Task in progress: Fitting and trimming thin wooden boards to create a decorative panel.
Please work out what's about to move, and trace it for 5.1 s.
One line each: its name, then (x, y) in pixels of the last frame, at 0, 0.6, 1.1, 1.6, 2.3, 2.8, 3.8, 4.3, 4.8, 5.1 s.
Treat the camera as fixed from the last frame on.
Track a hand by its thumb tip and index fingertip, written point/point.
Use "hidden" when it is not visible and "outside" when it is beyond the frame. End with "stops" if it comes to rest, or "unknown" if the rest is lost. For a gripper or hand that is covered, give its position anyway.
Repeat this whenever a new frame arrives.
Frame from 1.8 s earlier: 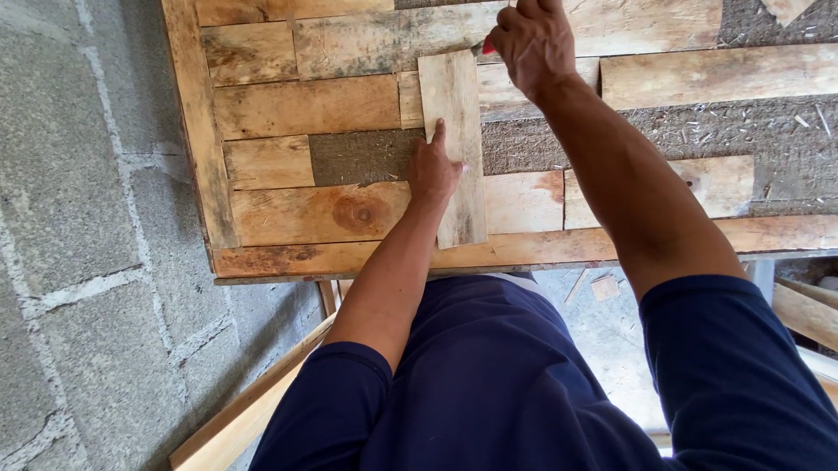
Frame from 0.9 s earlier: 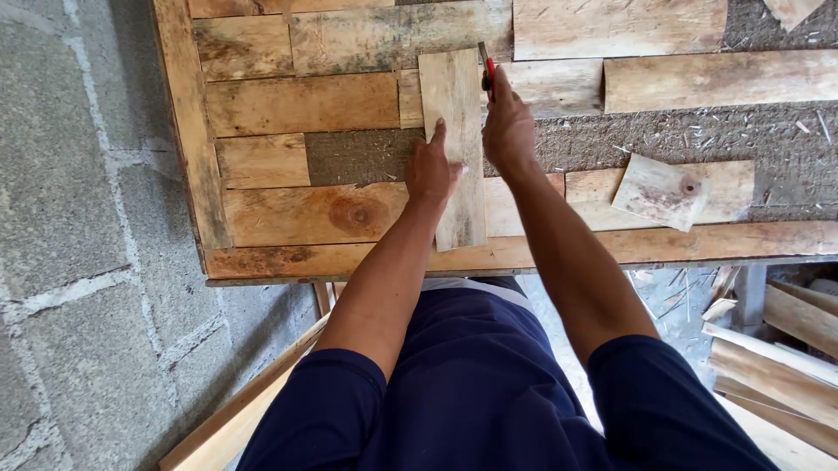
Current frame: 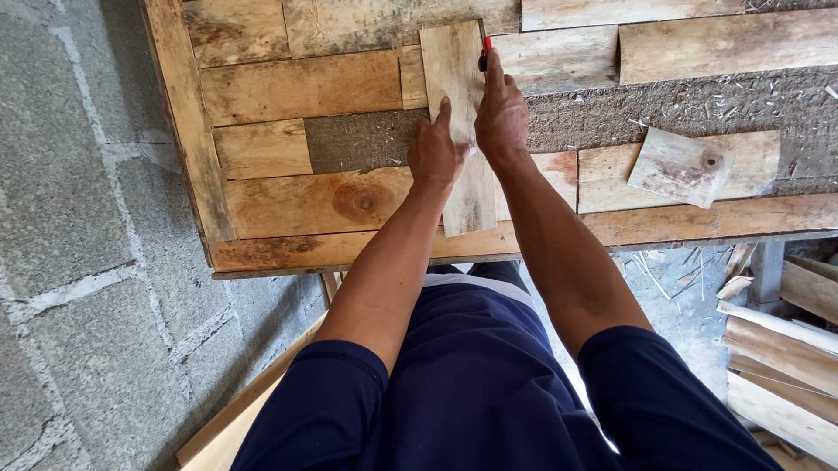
red utility knife: (487, 50) (487, 50) (487, 50) (489, 58) (492, 75) (494, 88) (496, 122) (499, 135) (501, 146) (501, 153)
right hand: (482, 100)/(500, 48) (501, 101)/(496, 50) (501, 105)/(493, 56) (502, 109)/(492, 65) (506, 128)/(495, 83) (509, 132)/(497, 97) (504, 160)/(501, 125) (506, 177)/(505, 137) (504, 190)/(506, 148) (502, 195)/(507, 155)

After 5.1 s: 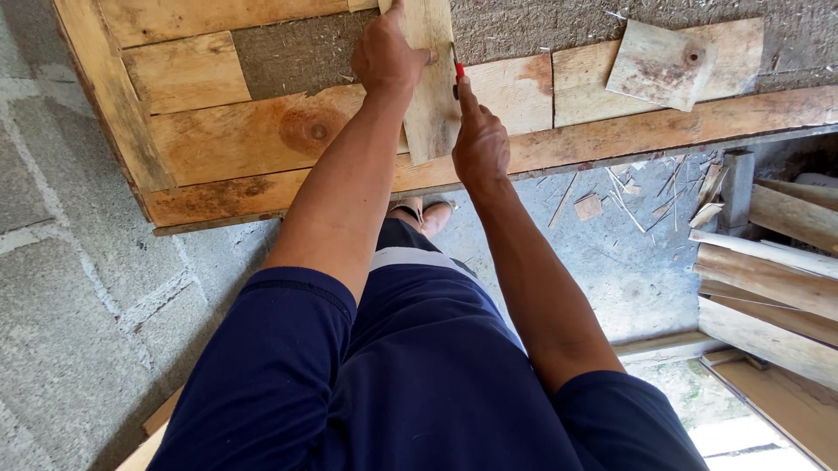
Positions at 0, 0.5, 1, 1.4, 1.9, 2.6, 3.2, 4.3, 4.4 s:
red utility knife: (460, 73) (461, 83) (466, 91) (469, 104) (472, 116) (479, 131) (479, 142) (478, 36) outside
long pale wooden board: (427, 41) (426, 39) (430, 36) (432, 34) (434, 35) (440, 35) (440, 32) (415, 13) (416, 18)
left hand: (434, 55)/(395, 1) (431, 48)/(398, 9) (433, 41)/(400, 20) (434, 34)/(397, 16) (434, 32)/(399, 18) (436, 29)/(404, 12) (438, 30)/(401, 10) (427, 37)/outside (429, 40)/outside
right hand: (466, 123)/(466, 74) (472, 134)/(470, 85) (476, 145)/(473, 94) (480, 155)/(479, 106) (483, 169)/(481, 117) (489, 183)/(489, 133) (492, 190)/(490, 147) (485, 71)/(484, 25) (474, 26)/outside

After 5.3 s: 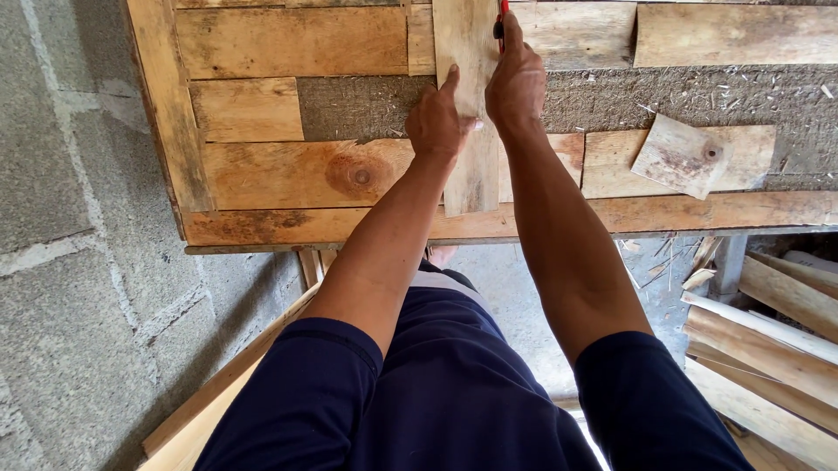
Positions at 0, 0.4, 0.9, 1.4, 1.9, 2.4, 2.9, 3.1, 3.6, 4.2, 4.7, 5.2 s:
red utility knife: (503, 13) (501, 10) (499, 93) (499, 169) (504, 242) (516, 153) (515, 149) (516, 147) (678, 242) (641, 183) (538, 118) (543, 82)
long pale wooden board: (467, 97) (468, 93) (467, 102) (463, 104) (465, 105) (467, 109) (465, 117) (457, 119) (419, 102) (401, 124) (406, 133) (412, 115)
thin wood sliver: hidden hidden hidden hidden (494, 99) (495, 88) (514, 73) (515, 70) hidden hidden hidden hidden
left hand: (478, 123)/(453, 64) (476, 121)/(453, 64) (475, 129)/(448, 71) (474, 129)/(445, 71) (470, 128)/(444, 71) (475, 134)/(446, 74) (452, 125)/(426, 68) (444, 130)/(409, 84) (402, 119)/(392, 110) (400, 150)/(390, 148) (405, 158)/(396, 154) (285, 179)/(273, 164)
right hand: (512, 65)/(512, 12) (514, 61)/(507, 16) (511, 140)/(503, 97) (504, 219)/(504, 173) (513, 283)/(522, 241) (504, 170)/(522, 171) (508, 163)/(525, 167) (511, 164)/(525, 165) (638, 232)/(655, 237) (604, 191)/(614, 189) (505, 139)/(516, 137) (508, 107)/(516, 103)

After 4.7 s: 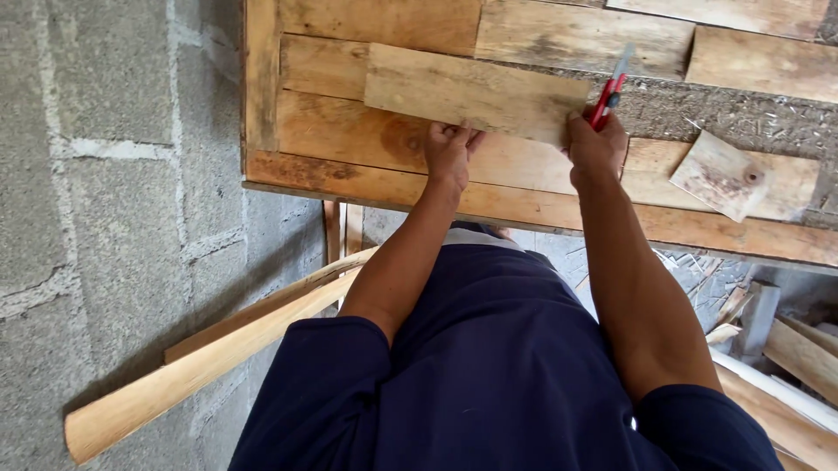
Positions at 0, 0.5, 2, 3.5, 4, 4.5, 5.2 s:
red utility knife: (609, 96) (618, 62) (573, 59) (576, 59) (581, 58) (585, 67) (576, 68)
long pale wooden board: (475, 94) (483, 81) (459, 74) stops
left hand: (468, 120)/(460, 116) (356, 114)/(348, 97) (363, 109)/(358, 90) (366, 109)/(358, 90) (372, 114)/(358, 89) (433, 135)/(417, 108) (431, 134)/(421, 104)
right hand: (572, 112)/(583, 113) (578, 84)/(587, 81) (551, 86)/(565, 86) (550, 85)/(566, 84) (554, 86)/(569, 87) (561, 96)/(574, 96) (550, 95)/(564, 97)

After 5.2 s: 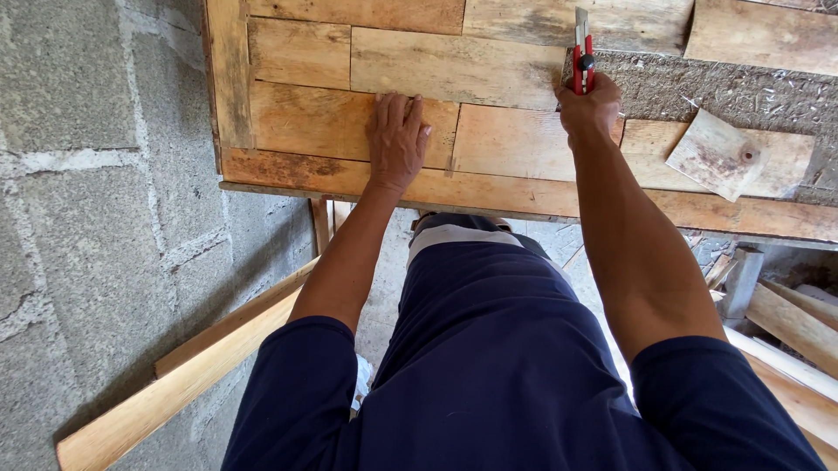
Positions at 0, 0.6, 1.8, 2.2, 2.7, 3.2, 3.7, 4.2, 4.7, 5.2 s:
red utility knife: (583, 59) (589, 65) (584, 78) (565, 87) (551, 96) (539, 79) (515, 68) (512, 79) (507, 71) (530, 141)
left hand: (430, 130)/(419, 98) (416, 71)/(368, 35) (413, 70)/(368, 31) (456, 72)/(424, 25) (454, 70)/(425, 25) (454, 71)/(425, 27) (454, 73)/(434, 25) (454, 68)/(433, 21) stops
right hand: (555, 87)/(569, 90) (562, 95)/(574, 93) (563, 99)/(571, 95) (553, 108)/(562, 110) (547, 117)/(557, 99) (547, 93)/(551, 85) (527, 83)/(533, 78) (526, 89)/(528, 88) (529, 87)/(527, 82) (539, 146)/(540, 134)

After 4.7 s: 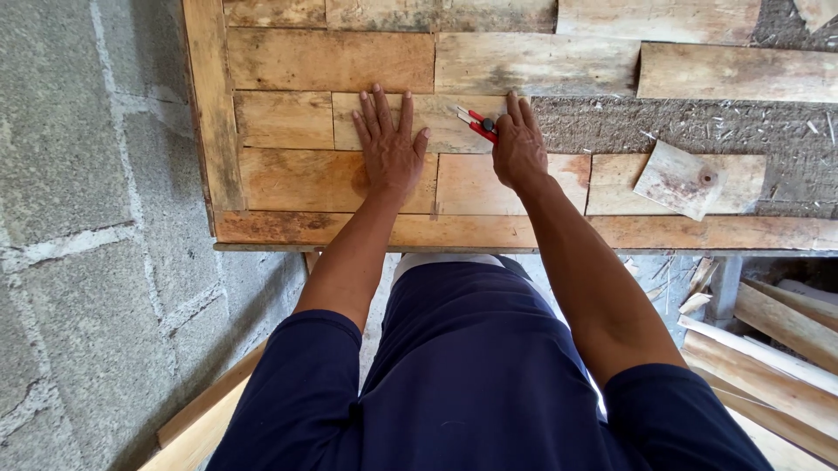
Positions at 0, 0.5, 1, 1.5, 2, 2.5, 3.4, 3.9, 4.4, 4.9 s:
red utility knife: (481, 124) (507, 186) (574, 219) (706, 192) (801, 178) (818, 173) (763, 196) (774, 173) (778, 166) (788, 166)
long pale wooden board: (432, 123) (432, 119) (440, 103) (457, 114) stops
small wood piece with a knot: (680, 181) (680, 181) (680, 181) (680, 181) (680, 181) (718, 180) (672, 212) (675, 174) (676, 147) (682, 154)
left hand: (430, 128)/(408, 90) (431, 124)/(406, 85) (435, 114)/(400, 73) (437, 108)/(420, 66) (659, 161)/(655, 156) (705, 170)/(687, 161) (640, 189)/(633, 192) (634, 174)/(626, 175) (641, 169)/(635, 163) (659, 179)/(649, 181)
right hand: (501, 136)/(499, 132) (516, 189)/(515, 179) (569, 227)/(571, 218) (688, 199)/(695, 199) (787, 190)/(789, 187) (791, 185)/(793, 182) (740, 208)/(740, 203) (743, 184)/(751, 185) (749, 181)/(750, 174) (752, 177)/(750, 176)

